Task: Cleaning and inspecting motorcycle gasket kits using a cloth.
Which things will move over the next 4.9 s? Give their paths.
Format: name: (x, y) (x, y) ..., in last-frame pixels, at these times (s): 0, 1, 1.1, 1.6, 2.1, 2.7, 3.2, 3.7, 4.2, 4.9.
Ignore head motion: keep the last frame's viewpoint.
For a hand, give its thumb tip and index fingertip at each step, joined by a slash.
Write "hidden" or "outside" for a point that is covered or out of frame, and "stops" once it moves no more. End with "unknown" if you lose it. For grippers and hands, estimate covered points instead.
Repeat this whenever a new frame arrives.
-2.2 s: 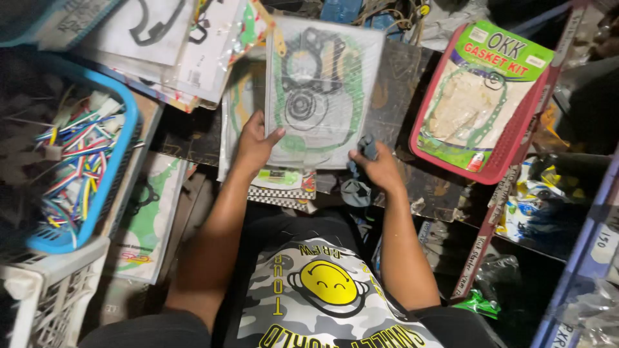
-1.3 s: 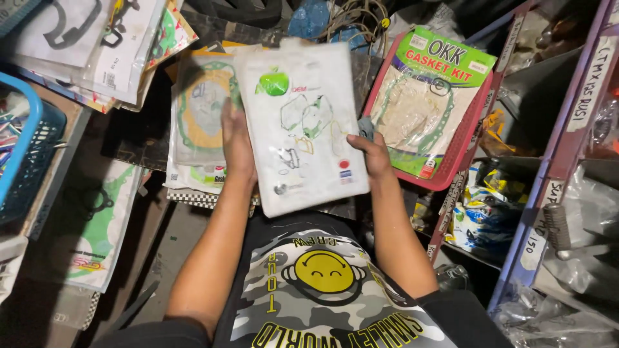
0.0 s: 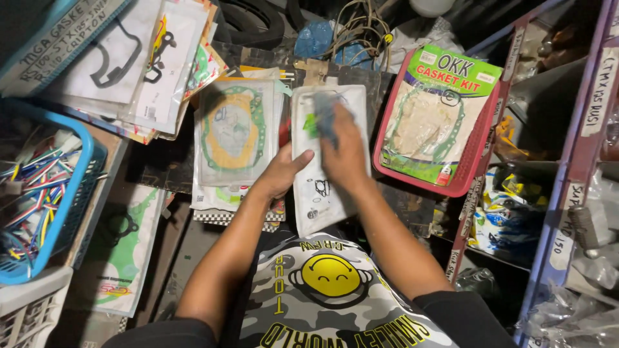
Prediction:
blue-grey cloth: (326, 114) (309, 126) (305, 134) (315, 118) (317, 136) (379, 120) (362, 139) (313, 165) (387, 139) (349, 123)
white Apple gasket kit with green and black gaskets: (329, 157) (344, 158) (340, 157) (335, 164) (330, 162) (336, 162) (337, 162) (332, 110) (331, 119) (319, 83)
left hand: (310, 154)/(312, 140) (308, 157)/(311, 138) (303, 159)/(310, 138) (311, 159)/(315, 160) (316, 161)/(320, 141) (300, 145)/(312, 131) (300, 142)/(314, 133) (288, 107)/(302, 98) (277, 103)/(304, 95) (295, 132)/(312, 117)
right hand: (322, 139)/(320, 110) (314, 139)/(306, 118) (307, 151)/(301, 128) (319, 137)/(312, 112) (316, 156)/(317, 136) (369, 134)/(376, 132) (352, 149)/(355, 144) (315, 182)/(310, 161) (381, 156)/(389, 133) (343, 144)/(346, 117)

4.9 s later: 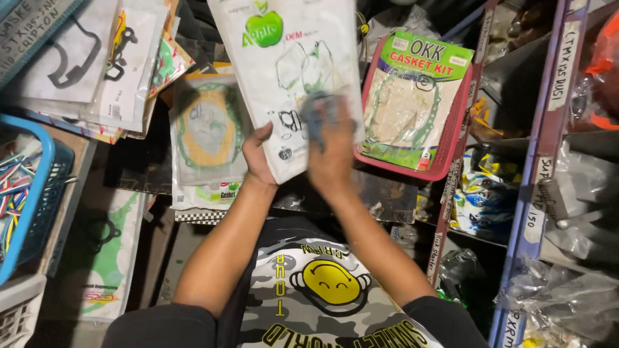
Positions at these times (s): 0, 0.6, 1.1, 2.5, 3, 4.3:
blue-grey cloth: (318, 114) (327, 113) (348, 105) (394, 109) (404, 120) (275, 148)
white Apple gasket kit with green and black gaskets: (290, 77) (286, 76) (287, 76) (329, 105) (319, 94) (312, 128)
left hand: (270, 128)/(286, 112) (255, 116)/(281, 103) (257, 121)/(281, 108) (288, 145)/(288, 124) (288, 139)/(284, 120) (279, 152)/(280, 132)
right hand: (314, 135)/(315, 108) (321, 133)/(327, 102) (337, 127)/(348, 101) (378, 105)/(386, 99) (406, 122)/(417, 110) (269, 165)/(274, 121)

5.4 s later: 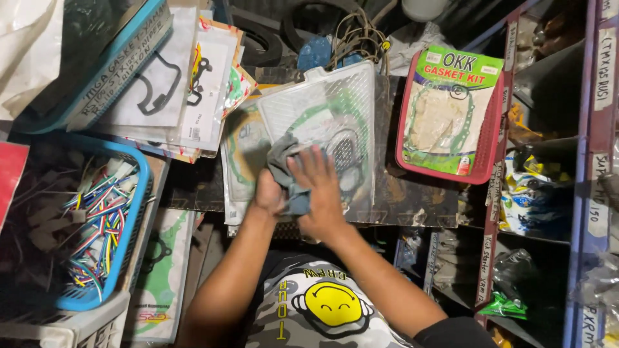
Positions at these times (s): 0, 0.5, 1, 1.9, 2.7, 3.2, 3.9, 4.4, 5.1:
blue-grey cloth: (288, 172) (370, 160) (398, 168) (462, 182) (335, 171) (305, 178) (327, 195) (368, 165) (423, 138)
white Apple gasket kit with green and black gaskets: (322, 140) (311, 141) (359, 96) (443, 108) (449, 115) stops
stained Apple gasket kit with yellow and green gaskets: (248, 150) (248, 150) (248, 150) (248, 150) (248, 150) (263, 146) (295, 132) (306, 176) (357, 160)
left hand: (282, 147)/(299, 136) (280, 132)/(292, 115) (374, 102)/(378, 83) (401, 146)/(410, 141) (289, 184)/(290, 176) (244, 198)/(230, 189) (255, 180)/(252, 166) (265, 170)/(270, 153) (332, 175)/(317, 140)
right hand: (276, 201)/(289, 156) (360, 172)/(375, 144) (389, 170)/(392, 145) (474, 163)/(484, 166) (343, 152)/(340, 149) (295, 180)/(307, 166) (318, 179)/(330, 177) (365, 177)/(368, 164) (419, 142)/(435, 132)

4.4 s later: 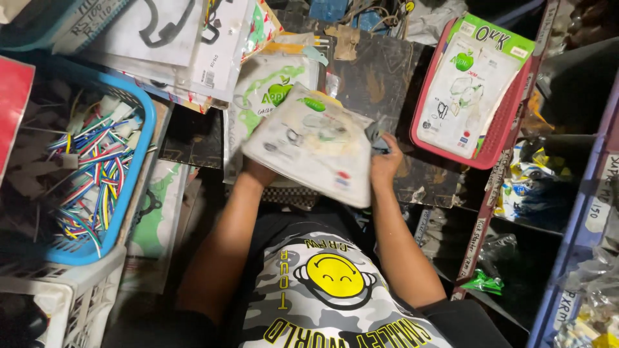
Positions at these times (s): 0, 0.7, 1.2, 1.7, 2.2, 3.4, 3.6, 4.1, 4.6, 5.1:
blue-grey cloth: (377, 138) (442, 117) (496, 130) (456, 142) (455, 147) (442, 103) (408, 113) (464, 103) (474, 117) (484, 103)
stained Apple gasket kit with yellow and green gaskets: (314, 143) (372, 132) (390, 128) (401, 129) (393, 135) (403, 137) (416, 132) (413, 139) (421, 133) (426, 137)
left hand: (277, 133)/(282, 114) (347, 146)/(334, 106) (355, 115)/(357, 101) (361, 118)/(367, 106) (350, 127)/(355, 117) (385, 106)/(398, 96) (376, 108)/(396, 98) (383, 107)/(404, 94) (390, 106)/(407, 91) (392, 120)/(417, 104)
right hand: (373, 150)/(378, 137) (437, 120)/(456, 112) (524, 104)/(519, 92) (465, 113)/(479, 80) (455, 119)/(463, 91) (433, 113)/(436, 96) (400, 135)/(399, 112) (456, 118)/(453, 101) (478, 114)/(475, 93) (479, 116)/(480, 85)

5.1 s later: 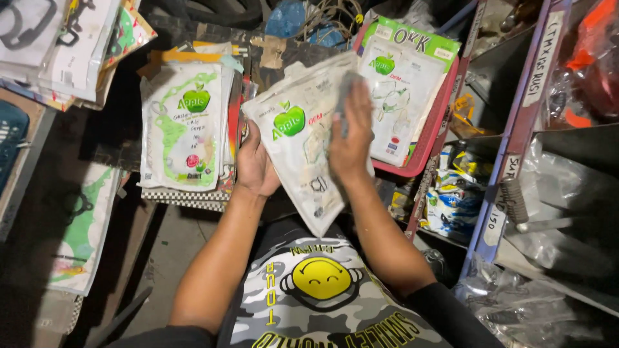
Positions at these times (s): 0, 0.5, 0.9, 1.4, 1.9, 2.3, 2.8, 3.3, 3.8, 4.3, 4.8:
blue-grey cloth: (345, 102) (332, 124) (322, 116) (263, 101) (270, 101) (354, 129) (350, 119) (346, 108) (244, 107) (269, 112) (292, 104)
stained Apple gasket kit with yellow and green gaskets: (309, 140) (284, 135) (275, 107) (220, 89) (251, 76) (298, 93) (300, 110) (258, 116) (270, 143) (265, 131) (275, 131)
left hand: (250, 119)/(284, 105) (217, 115)/(253, 103) (237, 137)/(254, 134) (192, 116)/(226, 115) (218, 107)/(254, 106) (257, 118)/(272, 110) (273, 135)/(275, 133) (202, 100)/(220, 94) (237, 100)/(254, 91) (228, 94)/(255, 80) (234, 91)/(265, 80)
right hand: (337, 115)/(343, 83) (325, 117)/(335, 98) (312, 114)/(332, 101) (236, 133)/(265, 97) (239, 145)/(258, 105) (366, 102)/(394, 81) (357, 96)/(346, 121) (353, 95)/(372, 81) (230, 107)/(236, 93) (254, 103)/(259, 95) (278, 95)/(286, 94)

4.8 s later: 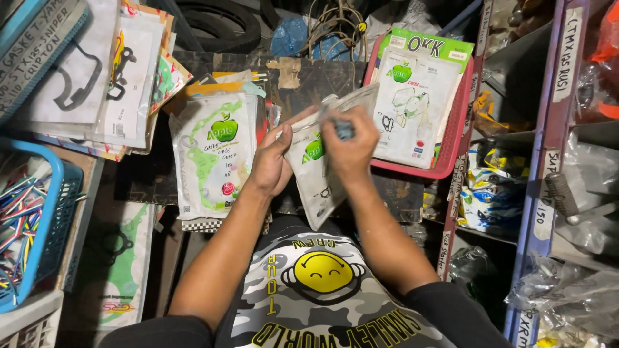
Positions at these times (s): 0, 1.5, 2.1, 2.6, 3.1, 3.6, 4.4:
blue-grey cloth: (339, 127) (347, 123) (332, 151) (370, 116) (406, 107) (382, 125) (329, 123)
stained Apple gasket kit with yellow and green gaskets: (327, 155) (313, 162) (309, 165) (317, 162) (295, 160) (307, 161) (318, 128)
left hand: (288, 124)/(311, 107) (290, 120)/(307, 112) (290, 120)/(309, 113) (287, 116)/(305, 110) (255, 106)/(272, 103) (272, 112)/(288, 107) (268, 108)/(293, 85)
right hand: (325, 120)/(332, 118) (356, 95)/(350, 107) (330, 115)/(326, 122) (355, 116)/(366, 95) (405, 103)/(398, 100) (366, 121)/(372, 113) (327, 128)/(330, 99)

